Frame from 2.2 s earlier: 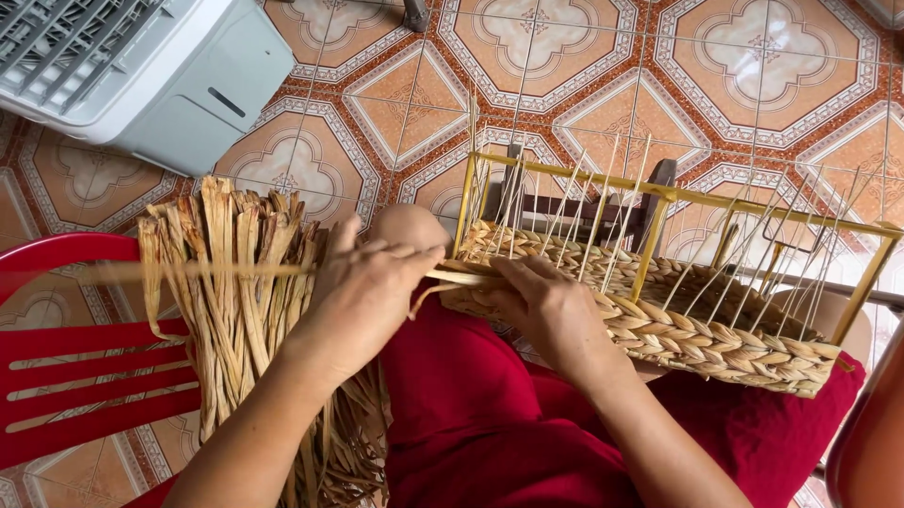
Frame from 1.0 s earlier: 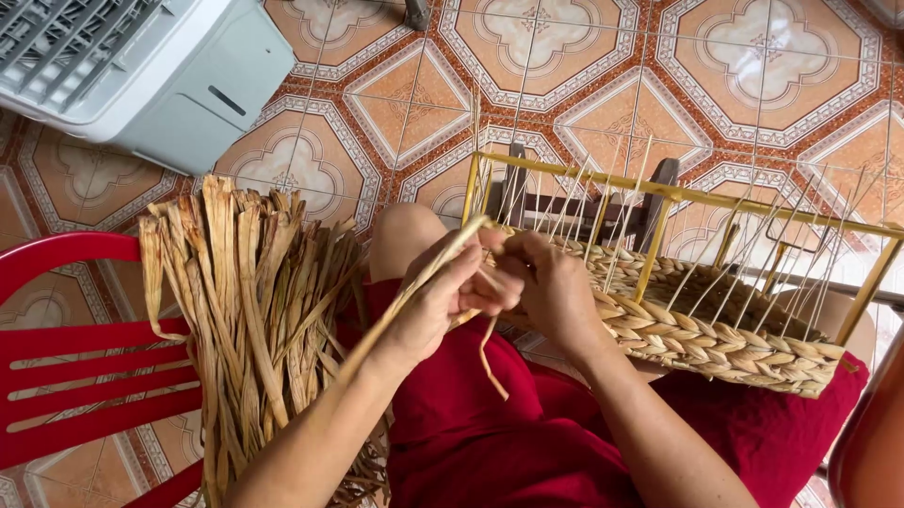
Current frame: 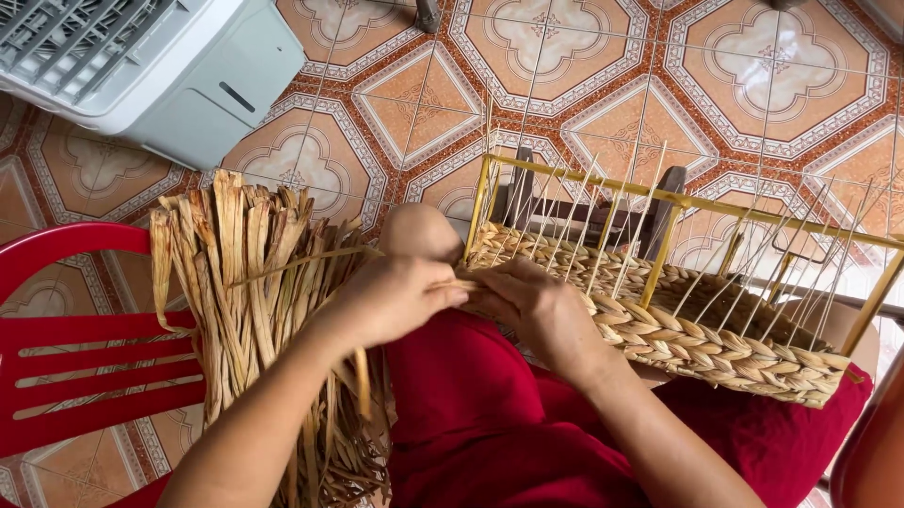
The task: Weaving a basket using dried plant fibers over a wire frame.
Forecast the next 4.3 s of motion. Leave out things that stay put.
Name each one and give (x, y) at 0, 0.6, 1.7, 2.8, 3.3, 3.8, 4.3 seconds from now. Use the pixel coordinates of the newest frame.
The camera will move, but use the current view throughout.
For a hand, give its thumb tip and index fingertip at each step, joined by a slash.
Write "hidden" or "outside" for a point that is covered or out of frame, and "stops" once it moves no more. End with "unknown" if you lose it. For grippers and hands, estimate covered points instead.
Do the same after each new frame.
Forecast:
dried fiber strand: (353, 254) (469, 277) (470, 281) (526, 127) (572, 108) (531, 174) (352, 219)
short dried fiber strand: (445, 286) hidden hidden hidden (435, 330) (426, 336) (423, 332)
left hand: (461, 291)/(451, 297) (501, 270)/(504, 249) (432, 296)/(461, 270) (469, 292)/(458, 287) (477, 231)/(490, 228) (443, 247)/(450, 250) (360, 276)/(365, 282)
right hand: (480, 297)/(479, 274) (509, 266)/(512, 261) (516, 258)/(510, 251) (497, 256)/(505, 239) (486, 248)/(491, 242) (538, 237)/(528, 225) (504, 240)/(492, 221)

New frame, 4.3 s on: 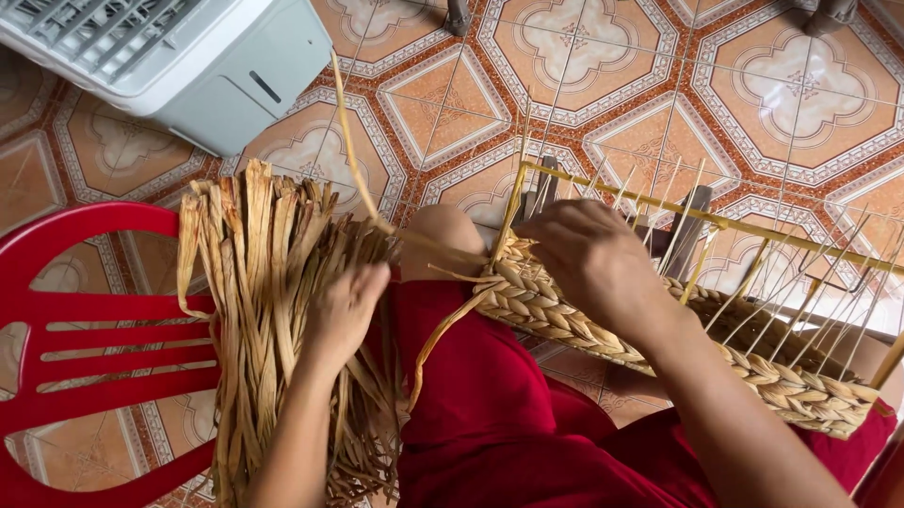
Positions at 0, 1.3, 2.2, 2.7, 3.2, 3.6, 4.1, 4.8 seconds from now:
dried fiber strand: (374, 214) (413, 244) (487, 383) (519, 282) (533, 377) (508, 379) (528, 372) (640, 301)
short dried fiber strand: (438, 332) (467, 324) (496, 205) (560, 248) (494, 216) (521, 247) (557, 288) (562, 280)
left hand: (380, 272)/(383, 278) (476, 248)/(483, 255) (485, 281)/(498, 257) (495, 268)/(502, 259) (495, 271)/(492, 271) (512, 263)/(512, 257) (505, 252)/(510, 250) (516, 269)/(520, 260)
right hand: (531, 246)/(520, 226) (488, 282)/(472, 272) (518, 255)/(517, 247) (540, 295)/(527, 289) (580, 298)/(562, 273) (508, 303)/(508, 272) (569, 334)/(529, 305) (552, 263)/(548, 250)

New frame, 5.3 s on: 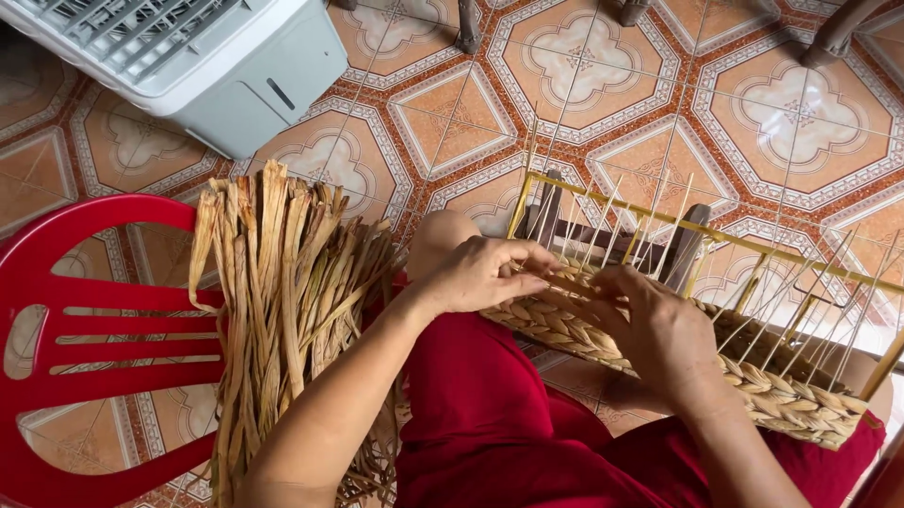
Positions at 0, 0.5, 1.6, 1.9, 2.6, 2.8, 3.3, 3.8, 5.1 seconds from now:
dried fiber strand: (593, 303) (582, 304) (566, 297) (580, 301) (562, 296) (563, 299) (565, 307) (620, 260) (568, 309)
short dried fiber strand: (572, 282) (562, 302) hidden hidden hidden hidden hidden hidden hidden
long dried fiber strand: hidden hidden (641, 390) hidden hidden hidden (586, 303) (589, 302) (606, 418)
left hand: (539, 285)/(547, 277) (444, 241)/(446, 223) (533, 343)/(536, 322) (542, 274)/(543, 253) (525, 310)/(526, 295) (531, 285)/(527, 275) (542, 277)/(552, 282) (547, 278)/(544, 277) (553, 262)/(555, 272)
right hand: (588, 304)/(603, 288) (636, 346)/(645, 326) (730, 338)/(713, 345) (730, 351)/(722, 344) (551, 288)/(553, 270) (542, 285)/(557, 273) (563, 343)/(583, 324) (593, 310)/(597, 296) (587, 333)/(567, 299)

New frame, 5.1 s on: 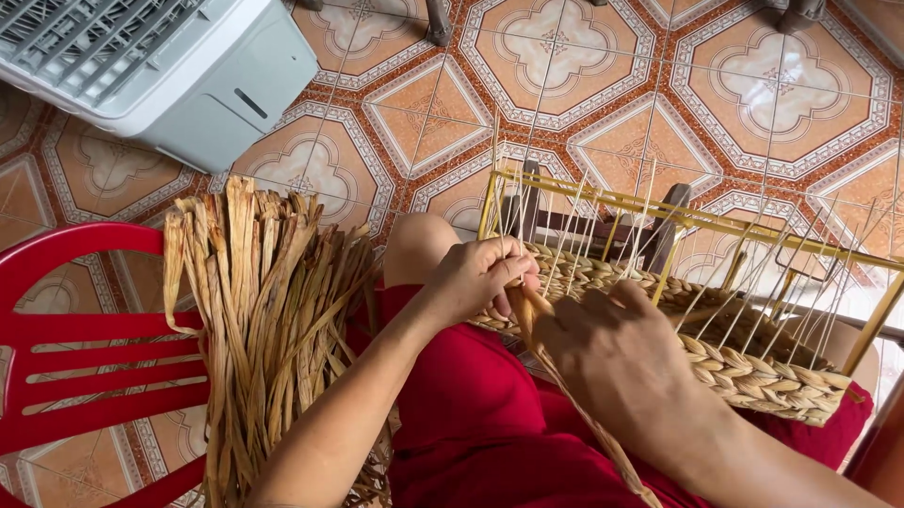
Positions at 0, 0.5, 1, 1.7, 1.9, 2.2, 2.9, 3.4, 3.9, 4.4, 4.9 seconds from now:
dried fiber strand: (544, 308) (580, 311) (618, 385) (614, 394) (618, 391) (606, 399) (651, 188) (599, 301) (630, 314) (630, 356) (629, 392)
long dried fiber strand: (586, 416) (566, 353) (712, 266) (730, 371) (731, 375) (715, 359) (574, 325) (611, 408) (615, 409) (738, 275) (737, 358)
left hand: (526, 260)/(530, 269) (533, 274)/(535, 250) (537, 284)/(530, 273) (555, 282)/(565, 280) (537, 258)/(542, 259) (551, 271)/(554, 262) (554, 282)/(559, 282) (583, 284)/(594, 281) (566, 272)/(563, 253) (578, 286)/(566, 280) (583, 292)/(589, 288)
right hand: (564, 331)/(542, 297) (573, 360)/(563, 337) (576, 293)/(577, 288) (617, 345)/(625, 314) (624, 341)/(622, 316) (580, 375)/(571, 347) (571, 299)/(580, 290) (610, 319)/(620, 290) (589, 373)/(606, 339) (623, 318)/(614, 295) (637, 326)/(655, 293)

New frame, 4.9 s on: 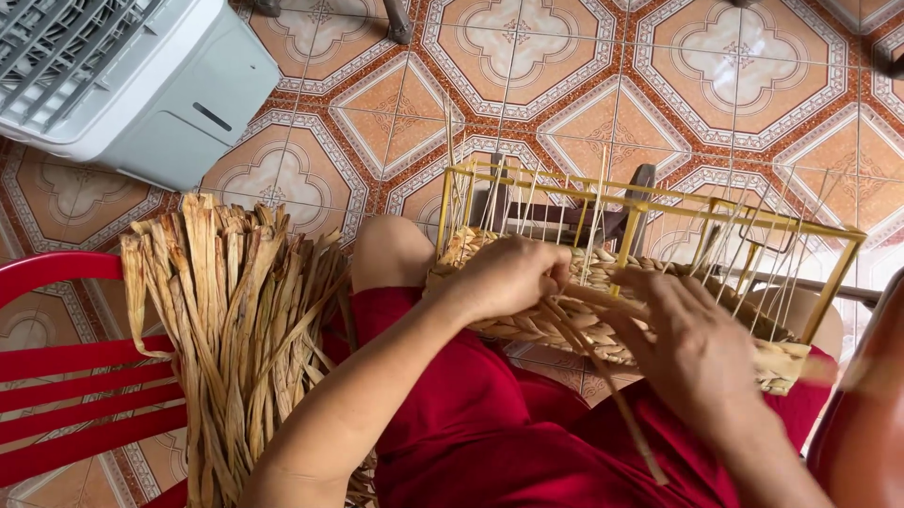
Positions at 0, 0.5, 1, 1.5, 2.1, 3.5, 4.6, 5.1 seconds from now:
partly woven basket on yellow wire frame: (624, 282) (628, 285) (634, 286) (630, 278) (630, 277) (612, 297) stops
dried fiber strand: (607, 381) (608, 381) (544, 403) hidden hidden hidden hidden hidden
long dried fiber strand: (706, 339) (682, 349) (714, 386) (735, 385) (651, 391) (631, 360) (630, 361) (645, 380)
wide dried fiber strand: hidden hidden hidden hidden hidden hidden (154, 312) (535, 321)
left hand: (556, 285)/(561, 281) (572, 272)/(573, 285) (567, 272)/(562, 257) (577, 301)/(574, 292) (571, 273)/(577, 279) unknown
right hand: (607, 315)/(621, 281) (632, 358)/(632, 331) (563, 365)/(563, 324) (607, 307)/(599, 293) (606, 305)/(617, 286) (618, 317)/(626, 306) (624, 319)/(624, 305) (673, 357)/(671, 299)

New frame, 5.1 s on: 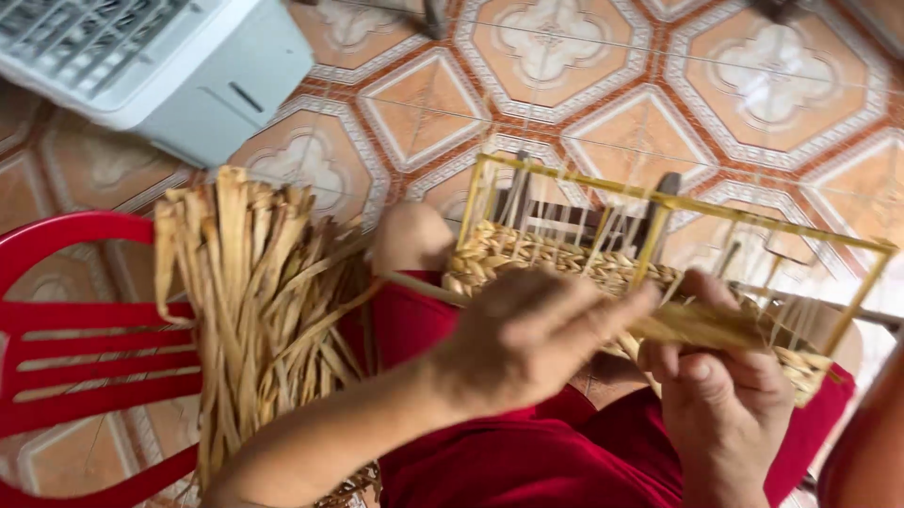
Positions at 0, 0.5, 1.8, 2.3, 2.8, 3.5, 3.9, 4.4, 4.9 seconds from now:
partly woven basket on yellow wire frame: (650, 289) (647, 275) (649, 266) (647, 276) (641, 279) (639, 271) stops
long dried fiber strand: (664, 381) (681, 404) (835, 391) (717, 187) (627, 196) (776, 369) (697, 425) (795, 436) (835, 329)
wide dried fiber strand: (565, 308) hidden (861, 373) (845, 398) (830, 399) (744, 412) (844, 451) (694, 405) (853, 317)
left hand: (613, 341)/(634, 285) (597, 294)/(596, 274) (627, 302)/(623, 297) (600, 298)/(601, 291) (619, 285)/(618, 294) (618, 283)/(618, 276) (633, 320)/(664, 298) (629, 322)/(652, 310) (624, 300)/(635, 292)
right hand: (701, 354)/(702, 298) outside (670, 327)/(680, 311) (632, 287)/(631, 261) (674, 254)/(668, 244) (821, 372)/(813, 381) (670, 380)/(698, 349) (671, 388)/(671, 369) (692, 328)/(692, 295)

